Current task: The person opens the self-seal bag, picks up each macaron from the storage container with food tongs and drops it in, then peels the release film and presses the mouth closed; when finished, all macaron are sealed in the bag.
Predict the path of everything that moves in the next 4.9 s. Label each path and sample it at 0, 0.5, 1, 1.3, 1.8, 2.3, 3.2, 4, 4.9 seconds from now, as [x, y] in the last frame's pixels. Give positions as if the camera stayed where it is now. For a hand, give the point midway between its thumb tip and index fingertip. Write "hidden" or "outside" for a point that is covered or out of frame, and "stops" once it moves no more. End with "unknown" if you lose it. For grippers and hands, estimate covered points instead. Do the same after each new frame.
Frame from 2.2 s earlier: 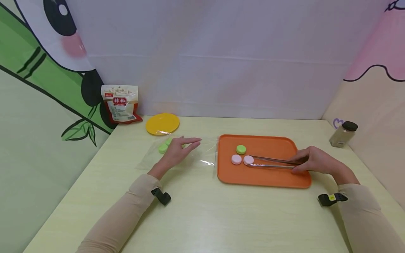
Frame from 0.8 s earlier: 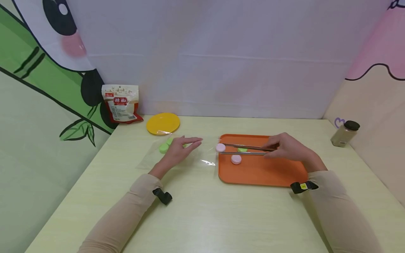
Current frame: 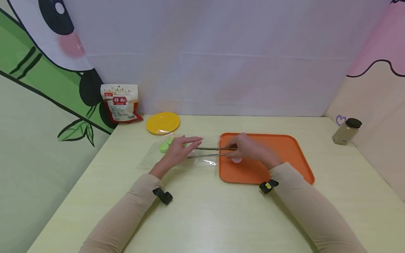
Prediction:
metal food tongs: [212, 152] [202, 152] [196, 153] [195, 155] [192, 155] [192, 155] [192, 154] [218, 151] [259, 148]
pink macaron: hidden hidden [162, 155] [160, 157] [157, 156] stops
right hand: [221, 156] [204, 154] [196, 156] [192, 158] [189, 159] [187, 158] [188, 157] [224, 155] [263, 152]

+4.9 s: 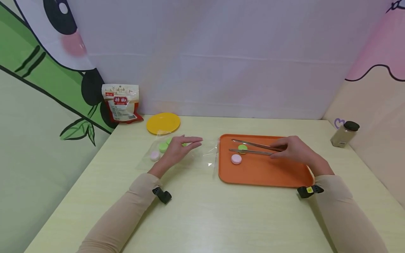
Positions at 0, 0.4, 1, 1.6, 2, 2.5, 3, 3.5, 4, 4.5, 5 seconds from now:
metal food tongs: [258, 149] [264, 151] [269, 153] [269, 152] [263, 151] [254, 151] [240, 151] [222, 153] [214, 154] [203, 153] [196, 155]
green macaron: [242, 149] [242, 149] [243, 149] [243, 149] [236, 148] [225, 149] [213, 150] [195, 153] [188, 156] [179, 155] [171, 155]
right hand: [263, 153] [270, 155] [274, 156] [274, 156] [270, 155] [260, 155] [246, 154] [227, 158] [219, 157] [205, 155] [195, 157]

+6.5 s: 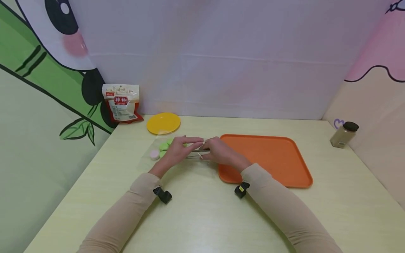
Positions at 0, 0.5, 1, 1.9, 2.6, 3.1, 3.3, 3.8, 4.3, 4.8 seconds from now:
metal food tongs: [194, 154] [194, 153] [204, 153] [240, 154] [261, 157] [264, 159] [264, 159] [263, 159] [258, 156] [243, 158]
pink macaron: [236, 160] [236, 160] [236, 160] [236, 160] [236, 160] [236, 160] [236, 158] [234, 158] [229, 155] [214, 157]
right hand: [194, 155] [193, 155] [207, 157] [245, 156] [267, 159] [271, 160] [271, 160] [271, 161] [266, 159] [251, 160]

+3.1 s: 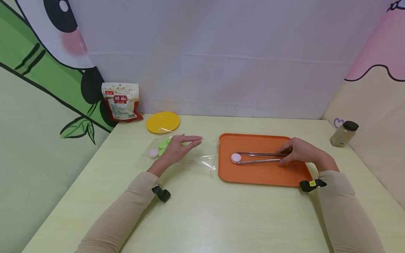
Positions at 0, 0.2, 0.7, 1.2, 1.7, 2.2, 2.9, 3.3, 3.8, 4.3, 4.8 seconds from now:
metal food tongs: [263, 158] [263, 158] [263, 158] [257, 155] [243, 157] [228, 157] [207, 155] [201, 155] [196, 156] [193, 157] [191, 158]
pink macaron: [236, 158] [235, 158] [234, 157] [228, 154] [214, 156] [199, 157] hidden hidden hidden [158, 159] [156, 161]
right hand: [271, 159] [271, 159] [270, 160] [265, 158] [251, 159] [234, 160] [215, 159] [207, 158] [200, 158] [196, 159] [194, 160]

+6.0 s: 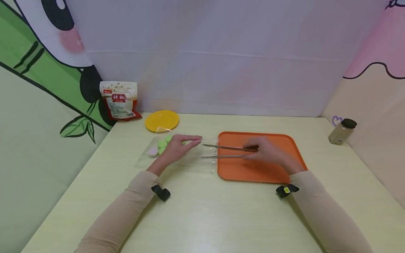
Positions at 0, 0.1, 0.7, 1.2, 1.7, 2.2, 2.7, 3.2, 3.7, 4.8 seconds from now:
metal food tongs: [232, 152] [237, 150] [269, 139] [300, 147] [316, 166] [318, 176] [321, 181] [323, 185] stops
right hand: [237, 155] [243, 154] [271, 149] [293, 152] [306, 168] [310, 178] [317, 184] [320, 185] [297, 163] [202, 155]

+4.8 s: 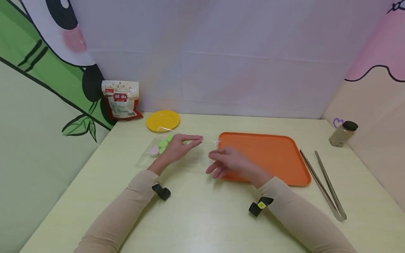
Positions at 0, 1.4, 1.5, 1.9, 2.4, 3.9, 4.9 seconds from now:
clear self-seal bag: [183, 152] [183, 152] [183, 152] [185, 150] [186, 151] [186, 164] [188, 159]
pink macaron: [154, 151] [154, 151] [154, 151] hidden hidden [190, 184] [194, 181]
green macaron: [162, 150] [162, 150] [163, 151] [165, 153] [167, 156] [190, 173] [193, 171]
pink macaron: hidden hidden hidden hidden [166, 167] [203, 175] [206, 173]
left hand: [197, 140] [196, 138] [196, 133] [192, 131] [177, 137] [164, 146] [166, 133]
right hand: [203, 156] [192, 168] [192, 168] [192, 170] [200, 162] [203, 133] [206, 129]

